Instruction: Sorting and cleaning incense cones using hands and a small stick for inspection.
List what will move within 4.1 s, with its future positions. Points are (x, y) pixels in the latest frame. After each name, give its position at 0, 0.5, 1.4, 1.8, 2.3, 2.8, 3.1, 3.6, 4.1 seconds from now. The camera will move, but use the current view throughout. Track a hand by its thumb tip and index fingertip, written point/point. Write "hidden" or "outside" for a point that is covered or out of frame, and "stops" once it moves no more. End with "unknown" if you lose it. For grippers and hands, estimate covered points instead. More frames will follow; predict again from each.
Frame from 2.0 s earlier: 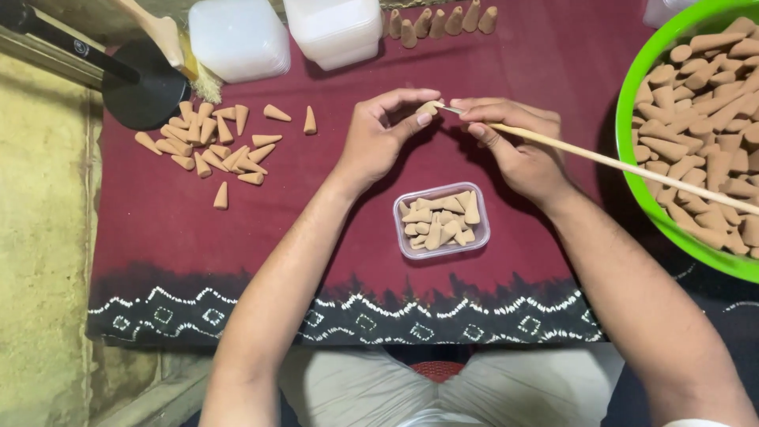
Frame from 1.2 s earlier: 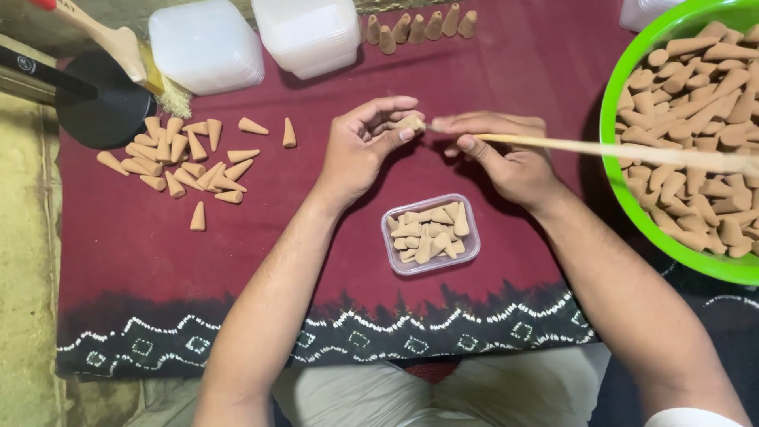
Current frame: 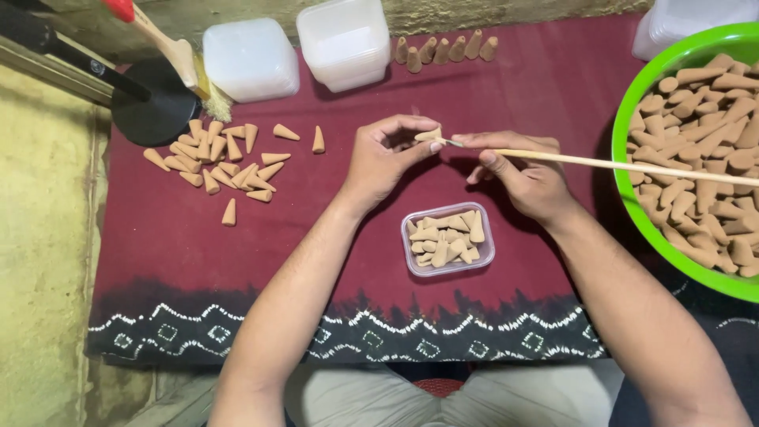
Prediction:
long thin wooden paintbrush: (605, 164) (572, 178) (524, 257) (367, 295) (318, 251) (327, 231) (336, 251) (333, 290) (370, 241)
tan incense cone: (429, 135) (434, 133) (271, 211) (191, 256) (173, 271) (177, 270) (178, 266) (178, 260) (227, 242)
small clear plastic tub of incense cones: (447, 240) (447, 240) (424, 244) (303, 289) (280, 298) (296, 286) (292, 293) (284, 298) (328, 279)
left hand: (441, 149)/(434, 123) (435, 140)/(443, 121) (279, 212)/(283, 196) (198, 264)/(181, 238) (173, 273)/(169, 252) (176, 271)/(175, 254) (185, 274)/(171, 253) (191, 268)/(172, 252) (235, 245)/(221, 228)
right hand: (477, 150)/(463, 148) (479, 158)/(468, 150) (410, 206)/(394, 190) (256, 278)/(239, 268) (212, 284)/(194, 274) (246, 265)/(232, 256) (240, 277)/(230, 268) (239, 304)/(212, 300) (260, 252)/(223, 230)

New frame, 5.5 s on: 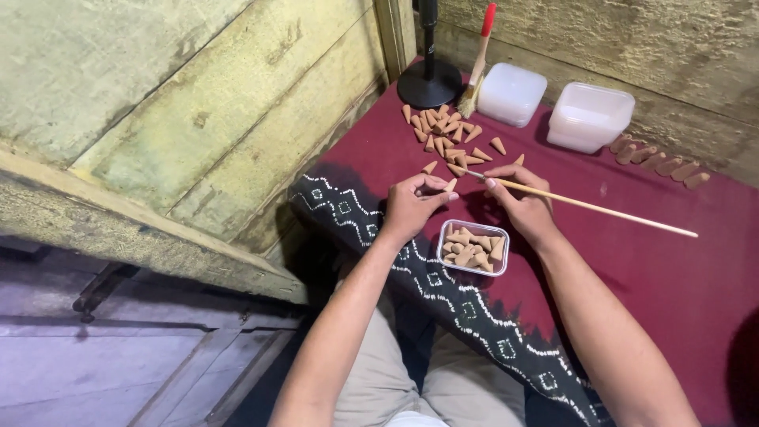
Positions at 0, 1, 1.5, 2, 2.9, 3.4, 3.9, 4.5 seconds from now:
long thin wooden paintbrush: (575, 202) (570, 197) (569, 200) (565, 204) (560, 216) (574, 205) stops
left hand: (454, 197)/(445, 186) (447, 182)/(445, 175) (450, 187)/(444, 172) (444, 183)/(446, 170) (453, 193)/(450, 176) (450, 192)/(459, 178) stops
right hand: (487, 180)/(483, 172) (481, 179)/(477, 173) (481, 186)/(475, 180) (477, 188)/(472, 180) (475, 187)/(470, 182) (479, 181)/(479, 189) (484, 178)/(483, 188) (475, 188)/(478, 195)

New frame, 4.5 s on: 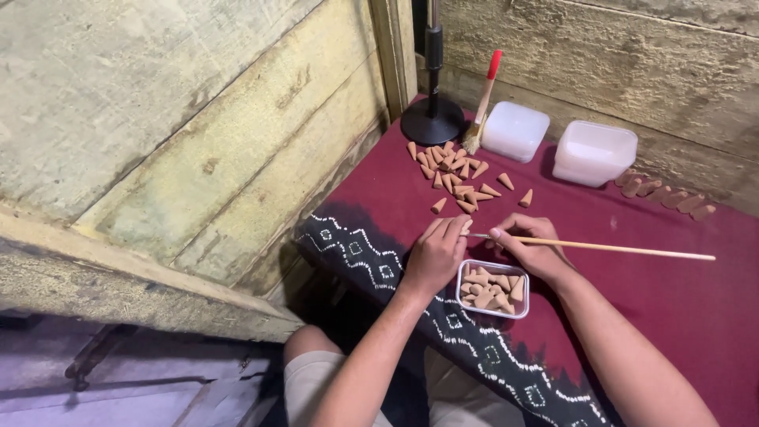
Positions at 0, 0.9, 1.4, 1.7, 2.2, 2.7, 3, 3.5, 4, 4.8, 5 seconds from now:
long thin wooden paintbrush: (588, 247) (595, 240) (586, 243) (588, 243) (590, 244) (591, 241) (585, 244) (575, 254) (584, 247) (624, 230) (632, 239)
left hand: (461, 234)/(469, 220) (465, 233)/(471, 219) (462, 235)/(470, 220) (461, 233)/(470, 219) (465, 231)/(470, 215) (471, 234)/(469, 228) (464, 231)/(458, 223) (451, 220)/(460, 211) (457, 227)/(459, 218) (462, 229)/(459, 220) (468, 229)/(464, 217)
right hand: (489, 230)/(492, 236) (501, 212)/(499, 223) (488, 224)/(491, 234) (491, 223)/(494, 233) (494, 219)/(497, 230) (501, 211)/(500, 223) (496, 215)/(495, 221) (488, 227)/(487, 219) (492, 226)/(490, 228) (532, 196)/(519, 219) (544, 192)/(528, 211)

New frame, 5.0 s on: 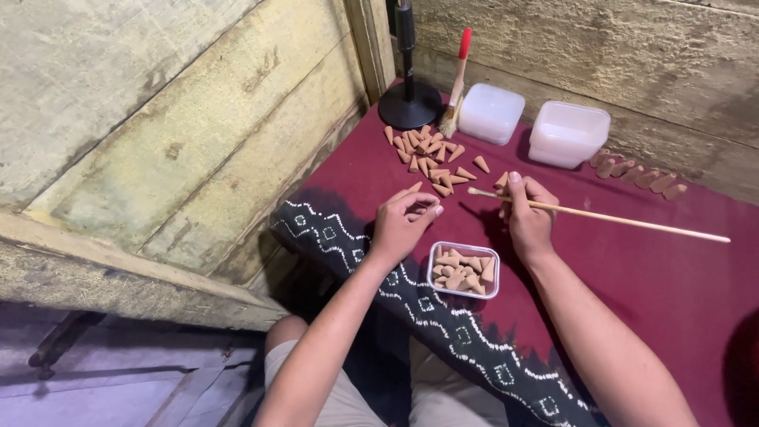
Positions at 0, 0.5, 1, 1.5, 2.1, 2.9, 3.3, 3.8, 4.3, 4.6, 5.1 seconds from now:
long thin wooden paintbrush: (599, 216) (600, 222) (599, 221) (597, 221) (552, 230) (546, 235) (556, 230) (570, 213) (564, 223) (563, 220) (575, 214)
tan incense cone: hidden hidden hidden (477, 258) (447, 181) stops
left hand: (439, 210)/(436, 198) (463, 225)/(470, 207) (469, 290)/(467, 283) (473, 269)/(478, 256) (451, 186)/(451, 161) (443, 175)/(444, 162) (445, 174)/(444, 164) (447, 178)/(449, 165) (451, 181)/(448, 166) (453, 186)/(448, 173) (456, 188)/(449, 174)
right hand: (513, 171)/(499, 191) (520, 172)/(505, 191) (518, 171)/(503, 189) (515, 172)/(502, 191) (474, 200)/(475, 192) (477, 197)/(476, 192) (481, 191)/(478, 195) (497, 181)/(485, 198) (495, 180)/(480, 185) (501, 179)/(485, 186) (507, 179)/(485, 193)

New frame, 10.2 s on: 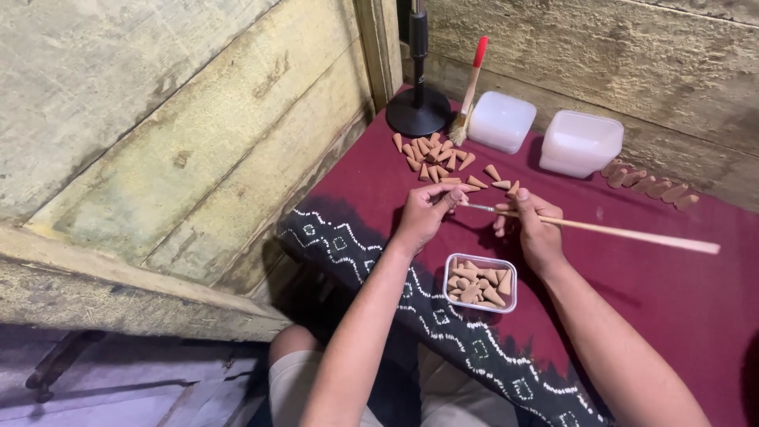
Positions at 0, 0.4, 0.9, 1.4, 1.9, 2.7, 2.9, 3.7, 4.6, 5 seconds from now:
long thin wooden paintbrush: (589, 227) (581, 231) (575, 241) (574, 242) (579, 238) (579, 237) (578, 239) (585, 233) (581, 198) (575, 199)
left hand: (464, 185)/(467, 182) (464, 187)/(465, 181) (473, 200)/(464, 183) (466, 192)/(459, 178) (465, 193)/(458, 182) (469, 198)/(463, 184) (466, 195)/(462, 182) (470, 197)/(464, 183) (465, 200)/(469, 187) (459, 195)/(466, 188)
right hand: (522, 188)/(498, 204) (518, 190)/(498, 201) (504, 194)/(495, 198) (496, 200)/(490, 205) (495, 202)/(486, 210) (499, 197)/(498, 195) (501, 195)/(498, 195) (505, 194)/(500, 197) (510, 194)/(504, 188) (524, 188)/(514, 190)

